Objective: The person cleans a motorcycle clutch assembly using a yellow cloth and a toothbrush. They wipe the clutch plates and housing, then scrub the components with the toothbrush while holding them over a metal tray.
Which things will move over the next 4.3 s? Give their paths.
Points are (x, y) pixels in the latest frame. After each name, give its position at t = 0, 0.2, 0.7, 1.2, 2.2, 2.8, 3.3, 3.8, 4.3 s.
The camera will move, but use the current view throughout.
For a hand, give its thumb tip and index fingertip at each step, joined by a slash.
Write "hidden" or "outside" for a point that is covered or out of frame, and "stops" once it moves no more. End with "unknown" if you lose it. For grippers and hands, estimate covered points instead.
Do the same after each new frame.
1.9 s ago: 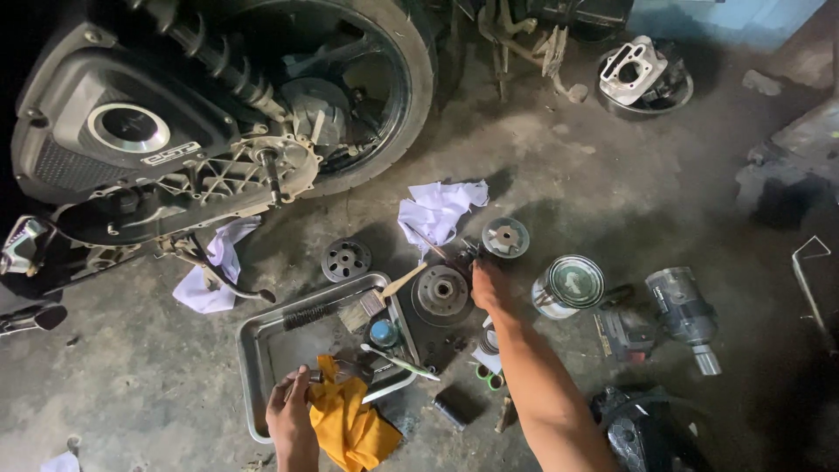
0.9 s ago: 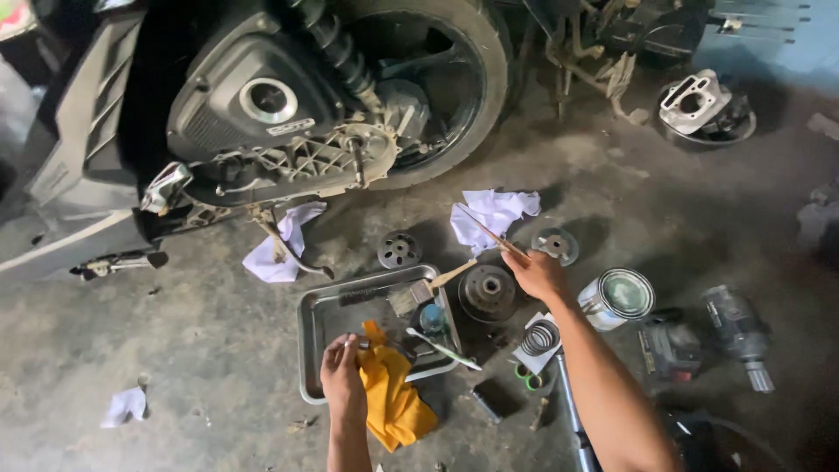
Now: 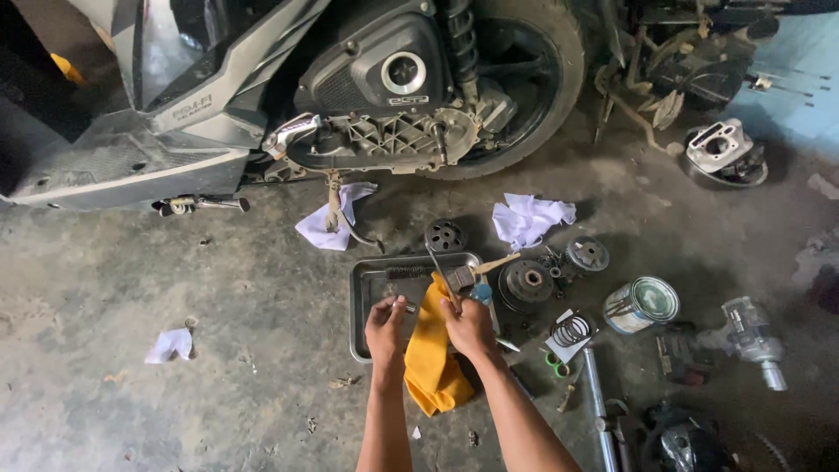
yellow cloth: (433, 354) (439, 358) (424, 348) (422, 351) (420, 371) stops
long orange-handled screwdriver: (447, 286) (445, 287) (431, 295) (442, 335) hidden hidden hidden hidden hidden
left hand: (403, 298)/(396, 300) (408, 295)/(403, 296) (395, 306)/(398, 303) (390, 307)/(389, 296) (406, 313)/(403, 306) (403, 311)/(404, 301) (402, 309)/(399, 304) (401, 318)/(401, 297) (393, 317)/(388, 298)
right hand: (443, 302)/(454, 319) (430, 313)/(438, 309) (432, 309)/(424, 302) (448, 342)/(445, 331) (424, 347)/(416, 317) (433, 345)/(424, 325) (419, 337)/(414, 310) (423, 337)/(421, 319) (421, 341)/(416, 323)

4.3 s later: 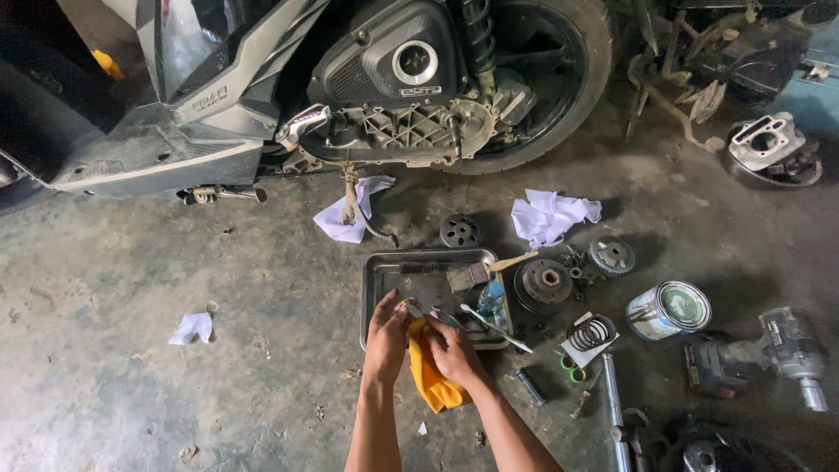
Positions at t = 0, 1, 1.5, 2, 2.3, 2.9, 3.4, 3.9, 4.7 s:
long orange-handled screwdriver: hidden hidden hidden hidden hidden (489, 378) (458, 391) (475, 399) (475, 399)
small metal bushing: (412, 308) (414, 305) (407, 306) (403, 308) (405, 311) (397, 307) (426, 306) (532, 296) (635, 306)
left hand: (401, 311)/(398, 292) (402, 308)/(387, 295) (410, 304)/(387, 297) (409, 306)/(386, 296) (400, 314)/(383, 299) (390, 310)/(380, 295) (422, 312)/(414, 293) (519, 316)/(510, 273) (597, 277)/(595, 270)
right hand: (430, 337)/(426, 318) (433, 346)/(433, 320) (431, 341)/(420, 322) (427, 342)/(432, 320) (425, 335)/(413, 326) (437, 366)/(432, 359) (450, 343)/(448, 336) (513, 302)/(520, 290) (619, 303)/(618, 305)

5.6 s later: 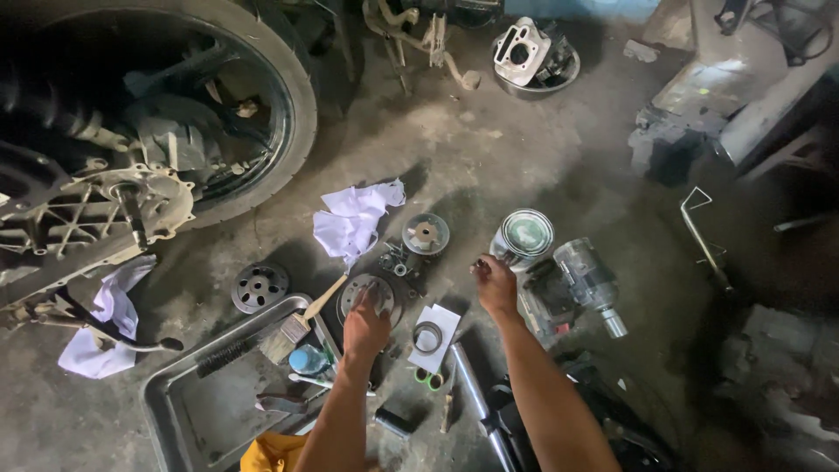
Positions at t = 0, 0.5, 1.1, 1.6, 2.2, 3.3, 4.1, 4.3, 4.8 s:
small metal bushing: (478, 267) (452, 251) (456, 267) stops
large coil spring: (427, 338) (427, 338) (427, 338) (421, 332) (428, 325) (423, 305) (336, 328) (254, 362) (205, 434)
dark spring seat collar: hidden hidden hidden (420, 330) (430, 307) (443, 303) (345, 317) (261, 354) (217, 432)
white cardboard piece: (434, 338) (434, 338) (434, 338) (434, 338) (433, 344) (430, 327) (432, 362) stops
left hand: (389, 313)/(376, 285) (385, 315)/(378, 283) (382, 313)/(374, 301) (373, 316)/(364, 296) (375, 323)/(375, 308) (411, 344)/(402, 331) (355, 361)/(297, 317) (270, 378)/(215, 352) (207, 459)/(182, 432)
right hand: (472, 269)/(476, 261) (453, 258)/(452, 246) (458, 271)/(461, 248) (419, 362)/(407, 312) (408, 331)/(425, 291) (424, 312)/(449, 286) (326, 326)/(352, 289) (233, 382)/(257, 332) outside/(202, 425)

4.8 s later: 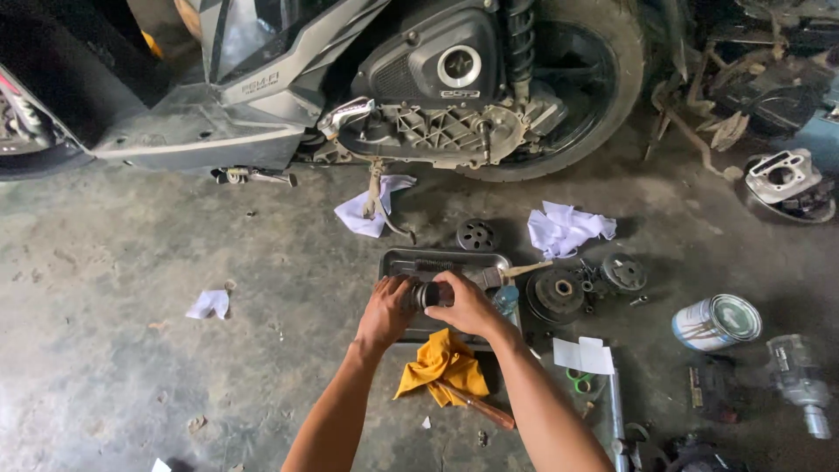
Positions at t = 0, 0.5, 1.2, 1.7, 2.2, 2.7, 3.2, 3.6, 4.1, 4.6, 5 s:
large coil spring: (417, 295) (427, 299) (436, 303) (446, 309) (454, 312) (498, 316) (546, 338) (506, 312) (421, 312) (404, 310) (406, 310)
dark spring seat collar: (439, 294) (448, 300) (452, 304) (461, 307) (472, 304) (512, 305) (562, 328) (517, 303) (424, 279) (405, 275) (408, 277)
small screwdriver: (586, 394) (586, 394) (586, 394) hidden hidden hidden (583, 404) (587, 383) (464, 293) (445, 286) (448, 285)
left hand: (414, 310)/(416, 282) (427, 313)/(433, 284) (435, 314)/(441, 287) (448, 316)/(457, 293) (461, 326)/(461, 298) (512, 337)/(502, 310) (570, 358)/(558, 326) (518, 320)/(518, 307) (438, 289)/(429, 281) (414, 287)/(414, 276) (418, 290)/(418, 279)
right hand: (429, 315)/(436, 283) (435, 318)/(449, 291) (437, 320)/(455, 298) (444, 323)/(468, 304) (458, 317)/(476, 301) (579, 309)/(579, 311) (578, 401)/(598, 404) (585, 387)/(582, 380) (471, 305)/(464, 293) (455, 301)/(445, 289) (459, 301)/(447, 291)

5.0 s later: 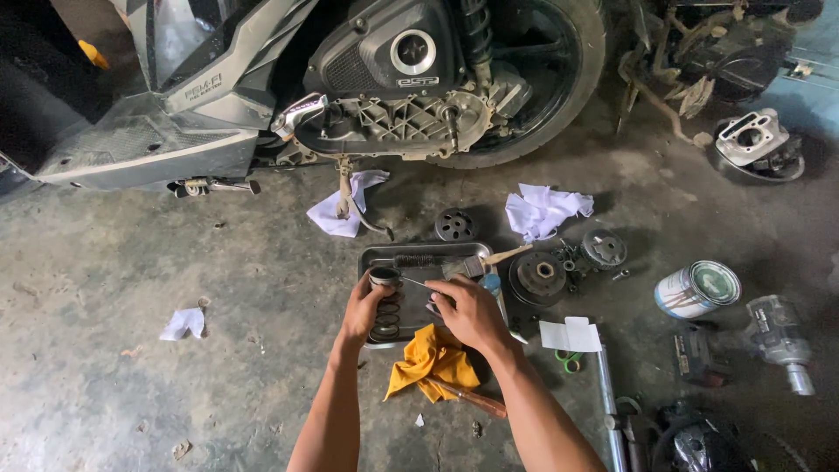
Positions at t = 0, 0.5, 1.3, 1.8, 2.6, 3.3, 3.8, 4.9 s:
large coil spring: (385, 311) (386, 304) (398, 302) (408, 309) (396, 296) (391, 292) (400, 305) (401, 293)
dark spring seat collar: (384, 277) (388, 279) (389, 272) (398, 275) (393, 277) (388, 273) (396, 278) (402, 280)
left hand: (395, 289)/(394, 278) (403, 297)/(395, 281) (412, 273)/(396, 269) (421, 285)/(399, 271) (419, 286)/(388, 266) (409, 292)/(378, 264) (415, 298)/(394, 277) (417, 299)/(387, 261)

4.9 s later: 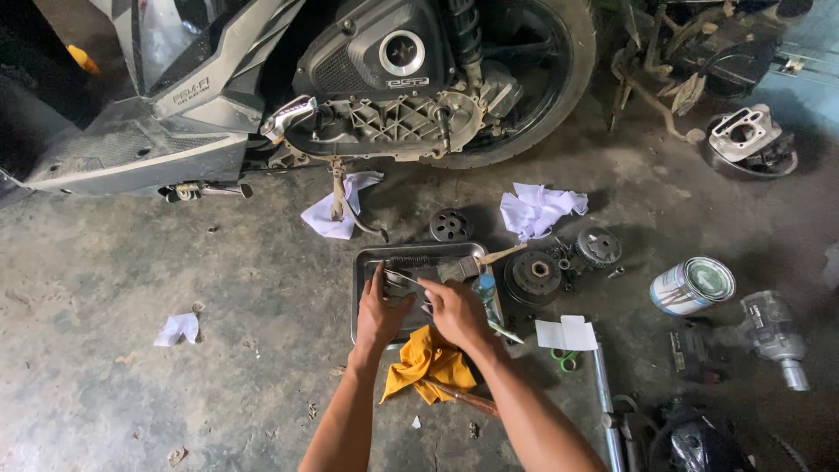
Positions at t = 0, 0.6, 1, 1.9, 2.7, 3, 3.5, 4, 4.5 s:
large coil spring: (397, 294) (398, 296) (401, 296) (385, 288) (385, 279) (390, 289) (392, 290) (389, 283) (389, 283)
dark spring seat collar: (397, 281) (398, 283) (410, 290) (433, 280) (429, 282) stops
small screwdriver: (412, 279) (411, 285) (428, 278) (437, 269) (440, 278) (455, 307) (521, 303) (526, 341) (550, 318)
left hand: (413, 299)/(383, 261) (410, 310)/(387, 274) (414, 317)/(399, 277) (399, 305)/(375, 269) (406, 288)/(384, 283) (399, 298)/(384, 281) (412, 291)/(370, 266) (406, 279)/(373, 263) (408, 303)/(401, 291)
right hand: (426, 297)/(414, 289) (424, 303)/(413, 293) (417, 291)/(426, 290) (425, 284)/(440, 283) (437, 294)/(444, 278) (454, 324)/(456, 309) (522, 325)/(524, 311) (526, 356)/(528, 346) (526, 325)/(529, 320)

